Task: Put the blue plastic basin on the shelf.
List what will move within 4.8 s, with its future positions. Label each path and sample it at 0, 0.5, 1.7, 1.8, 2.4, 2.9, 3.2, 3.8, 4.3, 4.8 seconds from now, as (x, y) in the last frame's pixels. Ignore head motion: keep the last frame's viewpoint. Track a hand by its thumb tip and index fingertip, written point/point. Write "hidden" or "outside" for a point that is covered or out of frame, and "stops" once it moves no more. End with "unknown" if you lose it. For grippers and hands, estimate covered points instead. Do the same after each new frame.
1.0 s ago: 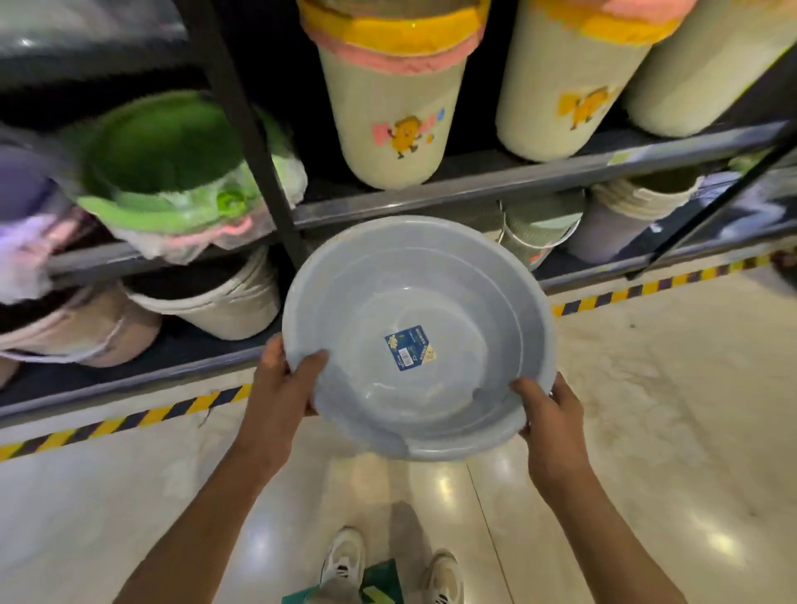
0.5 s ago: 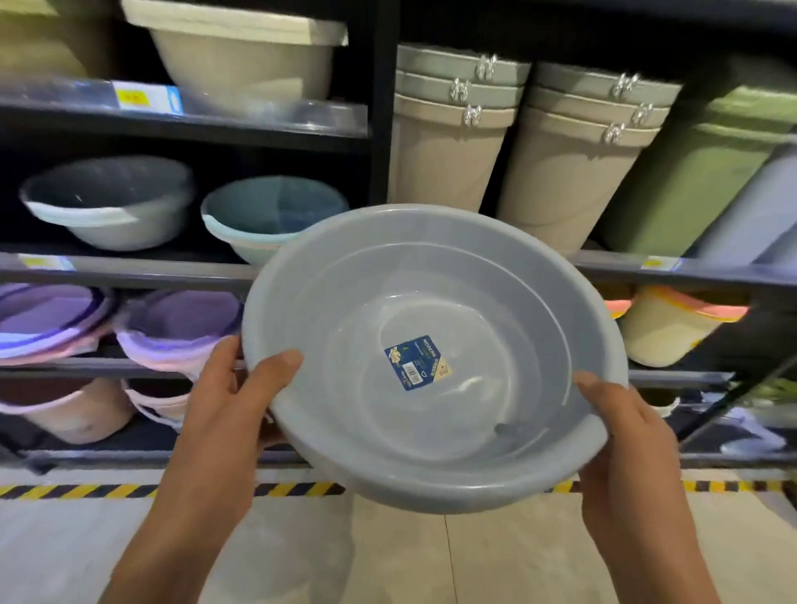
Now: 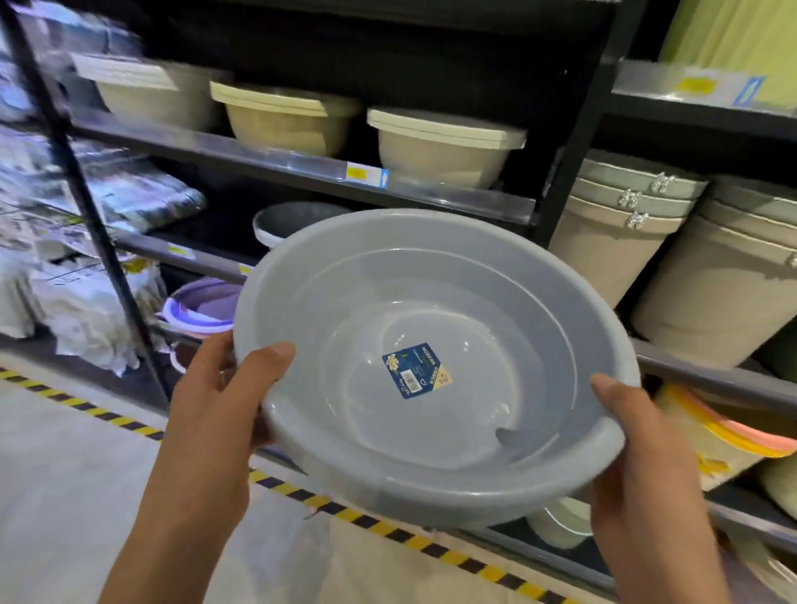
stack of blue-gray plastic basins: (436, 366) (185, 293) (92, 198) (94, 194) (146, 197) (172, 197) (184, 202) (190, 206) (187, 203) (195, 201)
left hand: (275, 357)/(280, 327) (32, 302)/(46, 287) (21, 189)/(34, 196) (30, 185)/(42, 191) (102, 191)/(111, 197) (131, 183)/(138, 190) (143, 186)/(149, 194) (150, 194)/(158, 206) (144, 198)/(155, 203) (155, 196)/(164, 206)
right hand: (597, 386)/(575, 360) (309, 288)/(304, 284) (152, 205)/(159, 206) (150, 203)/(157, 204) (183, 202)/(181, 201) (202, 195)/(220, 212) (214, 205)/(230, 218) (217, 211)/(227, 219) (208, 219)/(228, 227) (216, 214)/(234, 221)

